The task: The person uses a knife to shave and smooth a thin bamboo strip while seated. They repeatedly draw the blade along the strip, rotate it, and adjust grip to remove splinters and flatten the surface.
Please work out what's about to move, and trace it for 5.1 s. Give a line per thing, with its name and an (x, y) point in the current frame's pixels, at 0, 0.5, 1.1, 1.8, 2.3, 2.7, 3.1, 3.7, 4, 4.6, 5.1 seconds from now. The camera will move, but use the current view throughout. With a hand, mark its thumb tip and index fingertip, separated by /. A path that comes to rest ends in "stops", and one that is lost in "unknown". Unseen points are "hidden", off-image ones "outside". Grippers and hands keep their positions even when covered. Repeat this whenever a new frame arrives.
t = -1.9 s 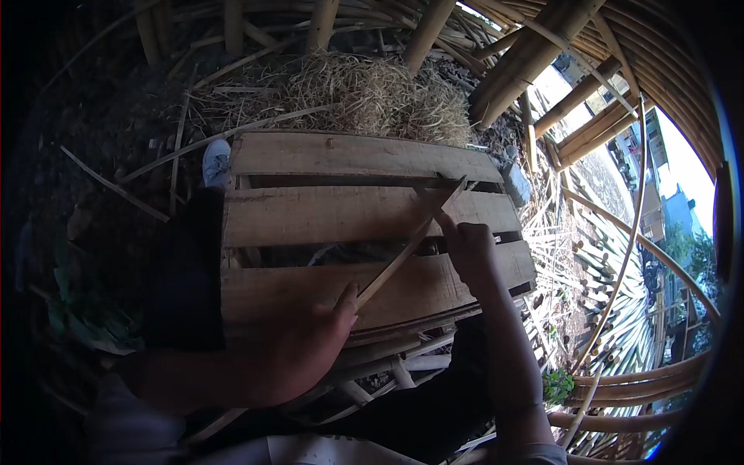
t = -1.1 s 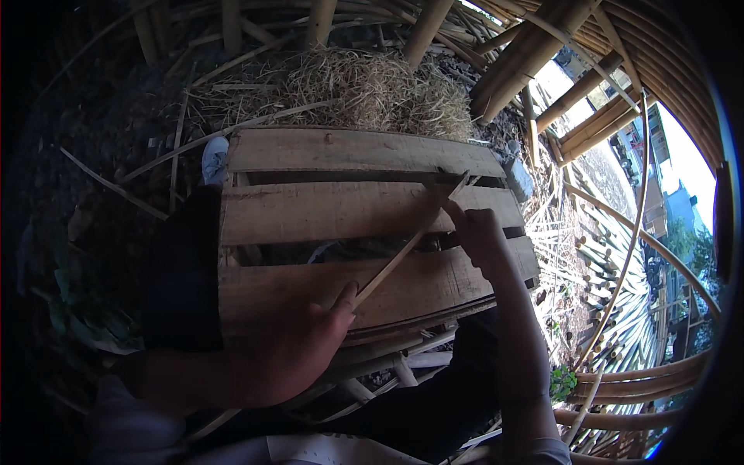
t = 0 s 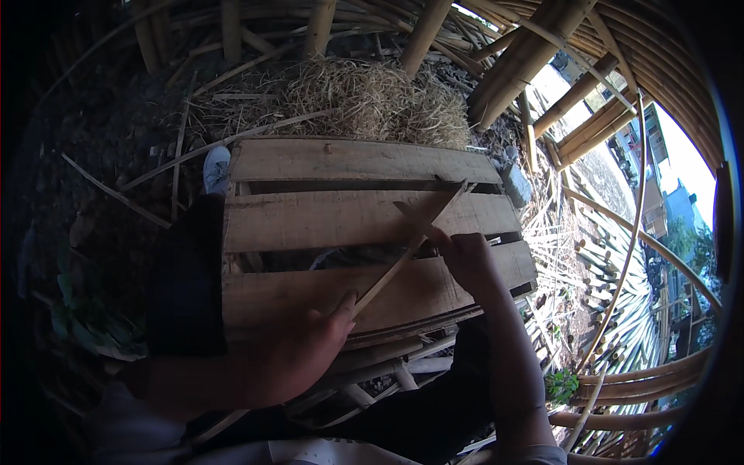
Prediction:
thin bamboo strip: (359, 306) (358, 299) (356, 299) (357, 295) (358, 298) (371, 286) (404, 305) (399, 312) (384, 306) (374, 302) (384, 305)
knife with pink handle: (428, 229) (433, 218) (435, 211) (427, 215) (426, 222) (446, 201) (510, 191) (484, 207) (473, 214) (456, 223) (439, 234)
left hand: (350, 329)/(348, 303) (345, 327)/(344, 301) (345, 329)/(342, 303) (347, 323)/(343, 294) (348, 324)/(343, 299) (362, 325)/(362, 284) (392, 324)/(384, 343) (385, 322)/(377, 352) (369, 310)/(366, 340) (370, 317)/(347, 341) (374, 313)/(359, 340)
right hand: (436, 230)/(445, 256) (438, 221)/(445, 245) (428, 222)/(436, 242) (428, 222)/(437, 236) (429, 226)/(435, 249) (429, 211)/(437, 249) (492, 201)/(482, 213) (494, 218)/(490, 229) (479, 218)/(479, 243) (462, 226)/(461, 254) (449, 234)/(453, 258)

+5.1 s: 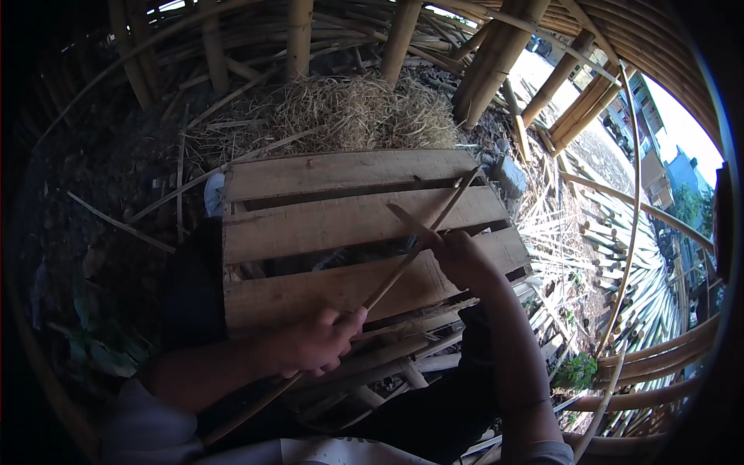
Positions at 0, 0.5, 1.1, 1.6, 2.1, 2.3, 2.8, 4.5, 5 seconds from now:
thin bamboo strip: (372, 302) (371, 302) (370, 299) (369, 299) (370, 296) (370, 296) (365, 285) (349, 291) (353, 309)
knife with pink handle: (422, 231) (435, 220) (437, 226) (441, 213) (437, 216) (407, 242) (395, 245) (366, 282) (356, 298)
left hand: (361, 310)/(353, 338) (361, 305)/(354, 338) (359, 300)/(350, 338) (356, 302)/(348, 339) (355, 297)/(355, 337) (358, 295)/(357, 335) (358, 288)/(356, 328) (332, 331)/(328, 318) (343, 339)/(329, 331)
right hand: (431, 230)/(440, 253) (436, 222)/(443, 247) (437, 229)/(445, 248) (444, 215)/(454, 245) (437, 218)/(444, 239) (413, 243)/(427, 268) (416, 250)/(421, 266) (388, 295)/(399, 300) (375, 310)/(390, 312)

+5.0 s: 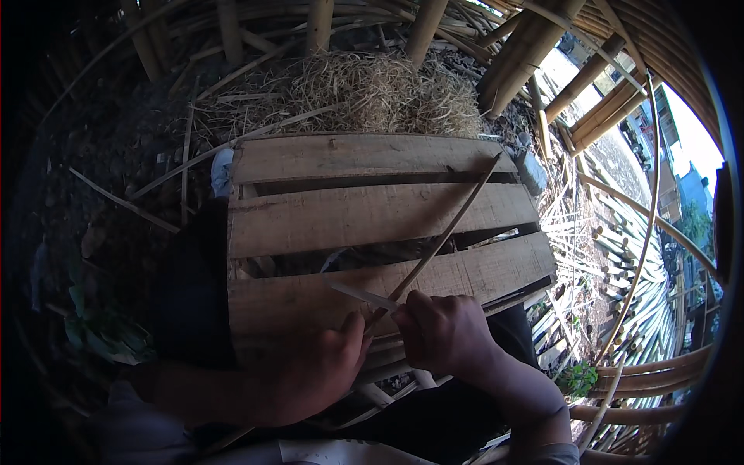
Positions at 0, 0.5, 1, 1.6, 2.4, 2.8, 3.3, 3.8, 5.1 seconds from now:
thin bamboo strip: (378, 315) (376, 313) (371, 315) (372, 311) (371, 315) (367, 315) (366, 314) (365, 316) (388, 300)
knife with pink handle: (382, 302) (389, 286) (388, 295) (391, 286) (431, 243) (379, 297) (377, 295) (382, 293) (482, 212)
left hand: (365, 348)/(350, 338) (361, 349)/(339, 354) (362, 345)/(338, 353) (366, 338)/(341, 345) (364, 346)/(338, 350) (357, 346)/(329, 347) (359, 346)/(333, 330) (353, 351)/(325, 347) (344, 357)/(318, 364)
right hand: (402, 317)/(419, 321) (406, 303)/(422, 308) (402, 305)/(420, 313) (404, 301)/(419, 307) (431, 263)/(444, 275) (411, 299)/(422, 298) (393, 310)/(410, 311) (410, 299)/(424, 302) (471, 221)/(482, 230)

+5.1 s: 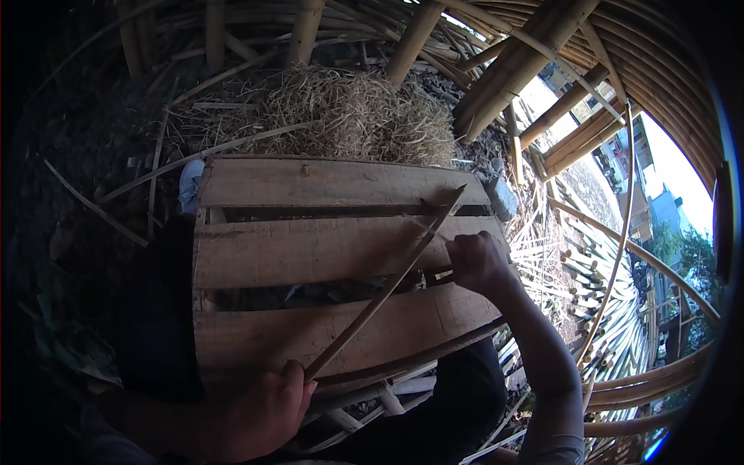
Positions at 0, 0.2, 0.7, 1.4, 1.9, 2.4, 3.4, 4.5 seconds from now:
thin bamboo strip: (343, 338) (327, 343) (334, 346) (325, 346) (332, 344) (254, 281) (276, 251) (325, 302)
knife with pink handle: (438, 236) (383, 271) (406, 242) (401, 240) (433, 206) (475, 219) (361, 263) (460, 220)
left hand: (303, 400)/(277, 407) (300, 398)/(278, 405) (309, 393)/(287, 410) (302, 397)/(281, 409) (305, 395)/(282, 404) (249, 331)/(253, 349) (250, 305)/(253, 329) (297, 341)/(314, 350)
right hand: (427, 245)/(439, 254) (409, 263)/(422, 268) (413, 261)/(424, 267) (425, 238)/(440, 242) (444, 212)/(456, 218) (486, 244)/(484, 222) (398, 287)/(383, 250) (484, 242)/(484, 246)

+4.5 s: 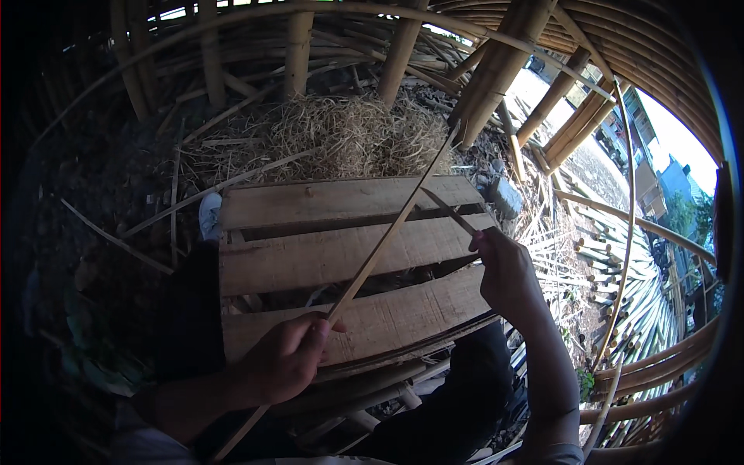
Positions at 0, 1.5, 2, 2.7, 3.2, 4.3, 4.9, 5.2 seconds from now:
thin bamboo strip: (349, 293) (230, 239) (285, 179) (312, 210) (333, 261) (338, 292) (348, 300) (351, 301)
knife with pink handle: (463, 223) (379, 272) (510, 231) (488, 209) (510, 211) (507, 249) (440, 264) (397, 291)
left hand: (325, 322)/(340, 337) (213, 116)/(225, 116) (166, 129)/(166, 129) (317, 233)/(318, 235) (332, 274)/(316, 262) (316, 298)/(285, 309) (321, 307)/(290, 321) (328, 309)/(298, 321)
right hand: (485, 239)/(486, 244) (375, 306)/(371, 311) (476, 239)/(493, 235) (491, 217)/(486, 230) (497, 228)/(498, 231) (505, 244)/(507, 270) (456, 274)/(460, 285) (404, 301)/(416, 317)

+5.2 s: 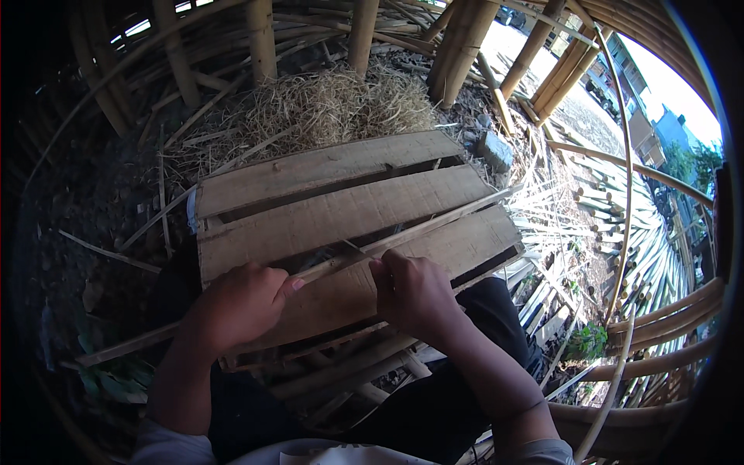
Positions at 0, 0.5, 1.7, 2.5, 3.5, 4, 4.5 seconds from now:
thin bamboo strip: (322, 270) (308, 267) (312, 257) (307, 261) (314, 277) (309, 276) (269, 239)
knife with pink handle: (367, 255) (463, 190) (475, 193) (448, 200) (431, 213) (383, 225) (348, 207)
left hand: (298, 281)/(274, 297) (268, 284)/(251, 297) (277, 272)/(255, 281) (282, 271)/(261, 283) (300, 278)/(276, 303) (302, 275)/(280, 297) (249, 262)/(241, 258)
right hand: (375, 264)/(392, 279) (468, 200)/(470, 211) (479, 189)/(492, 222) (449, 195)/(461, 221) (436, 209)/(450, 236) (389, 224)/(409, 247) (352, 219)/(364, 210)

